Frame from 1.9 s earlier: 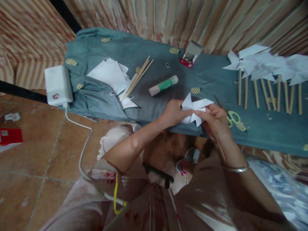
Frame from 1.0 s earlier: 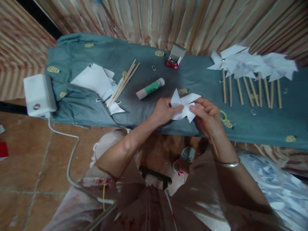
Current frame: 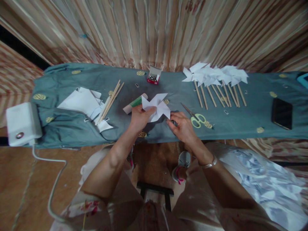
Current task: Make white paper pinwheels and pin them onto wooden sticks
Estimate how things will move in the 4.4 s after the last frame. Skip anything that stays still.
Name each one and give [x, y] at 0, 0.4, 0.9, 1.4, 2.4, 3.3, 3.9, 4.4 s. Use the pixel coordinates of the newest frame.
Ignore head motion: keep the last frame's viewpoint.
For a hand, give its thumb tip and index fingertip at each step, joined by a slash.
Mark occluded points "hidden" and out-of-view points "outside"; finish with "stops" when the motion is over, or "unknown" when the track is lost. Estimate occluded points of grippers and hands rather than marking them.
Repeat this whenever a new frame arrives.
white paper pinwheel: [156, 107] [158, 108] [159, 108] [171, 114] [172, 115] [171, 116] [170, 116] [166, 115]
left hand: [157, 108]/[155, 109] [159, 109]/[157, 110] [161, 109]/[158, 109] [172, 115]/[170, 115] [175, 117]/[172, 117] stops
right hand: [167, 121]/[165, 123] [166, 123]/[165, 125] [172, 121]/[171, 123] [174, 118]/[175, 119] [176, 118]/[176, 118] [176, 119]/[176, 120] [175, 119]/[176, 119] [172, 119]/[174, 119]

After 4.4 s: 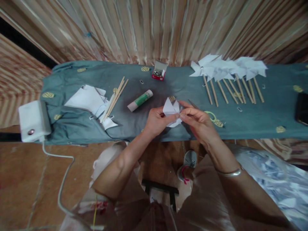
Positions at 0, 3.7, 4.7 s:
white paper pinwheel: [173, 112] [170, 109] [166, 115]
left hand: [184, 116]/[178, 114] [171, 110]/[167, 112] [169, 117]/[165, 113]
right hand: [180, 116]/[181, 116] [166, 111]/[170, 105] [165, 117]/[168, 108]

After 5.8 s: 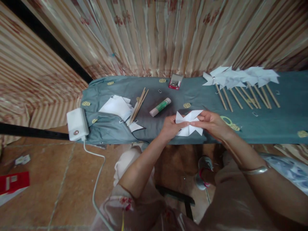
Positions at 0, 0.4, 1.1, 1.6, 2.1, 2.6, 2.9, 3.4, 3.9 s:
white paper pinwheel: [189, 123] [189, 124] [193, 121] [194, 123] [192, 125] [198, 126] [201, 127] [212, 129] [222, 133]
metal thumbtack: hidden hidden hidden hidden [193, 126] [198, 126] [201, 127] [213, 129] [223, 133]
left hand: [194, 123]/[188, 122] [192, 125]/[188, 123] [197, 122]/[190, 120] [198, 123]/[191, 122] [193, 130]/[189, 124] [131, 134]/[133, 127] [132, 136]/[133, 130] [134, 137]/[133, 130] [139, 142]/[137, 132]
right hand: [189, 124]/[188, 116] [189, 126]/[188, 118] [194, 122]/[191, 113] [194, 125]/[192, 115] [192, 128]/[191, 119] [197, 127]/[196, 119] [200, 128]/[198, 119] [211, 130]/[209, 121] [222, 133]/[219, 122]

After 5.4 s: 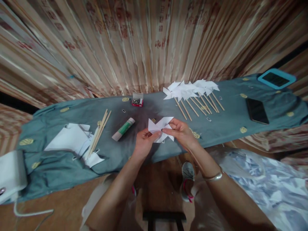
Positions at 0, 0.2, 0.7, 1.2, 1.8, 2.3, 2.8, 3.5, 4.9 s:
white paper pinwheel: [161, 130] [157, 130] [151, 131] [153, 131] [158, 131] [159, 132] [160, 132] [179, 133] [160, 153]
metal thumbtack: hidden hidden hidden [154, 131] [159, 131] [160, 132] [161, 132] [181, 133] hidden
wooden stick: [99, 133] [99, 133] [99, 133] [99, 133] [99, 133] [103, 124] [101, 123] [154, 153] [157, 163]
left hand: [165, 132]/[161, 129] [160, 131]/[156, 130] [152, 131]/[151, 131] [128, 122]/[131, 125] [103, 129]/[105, 125] [104, 129]/[105, 127] [102, 127]/[103, 127] [153, 157]/[156, 156] [156, 166]/[157, 166]
right hand: [162, 130]/[163, 124] [157, 131]/[157, 124] [151, 132]/[152, 124] [153, 132]/[154, 124] [159, 132]/[159, 125] [159, 132]/[159, 125] [162, 132]/[161, 125] [180, 134]/[178, 127] [166, 155]/[162, 148]

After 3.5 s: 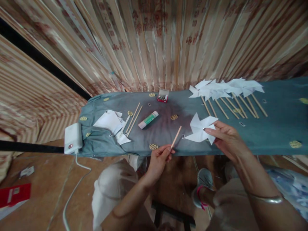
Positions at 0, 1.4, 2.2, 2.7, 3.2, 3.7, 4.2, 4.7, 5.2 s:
white paper pinwheel: [203, 129] [179, 145] [178, 144] [178, 145] [177, 146] [176, 146] [177, 146] [178, 144] [177, 141]
wooden stick: [174, 142] [173, 151] [173, 153] [173, 158] [173, 161] [173, 161] [173, 162] [173, 162] [172, 160]
left hand: [172, 146]/[174, 146] [173, 157]/[173, 157] [172, 157]/[174, 160] [172, 158]/[174, 163] [172, 159]/[171, 166] [172, 157]/[171, 164] [172, 160]/[171, 167] [174, 159]/[174, 161] [177, 159]/[177, 159]
right hand: [203, 129]/[202, 123] [184, 148]/[182, 141] [186, 150]/[180, 137] [185, 148]/[180, 137] [186, 148]/[180, 138] [186, 148]/[180, 138] [186, 148]/[181, 138] [180, 144]/[180, 140] [178, 141]/[178, 136]

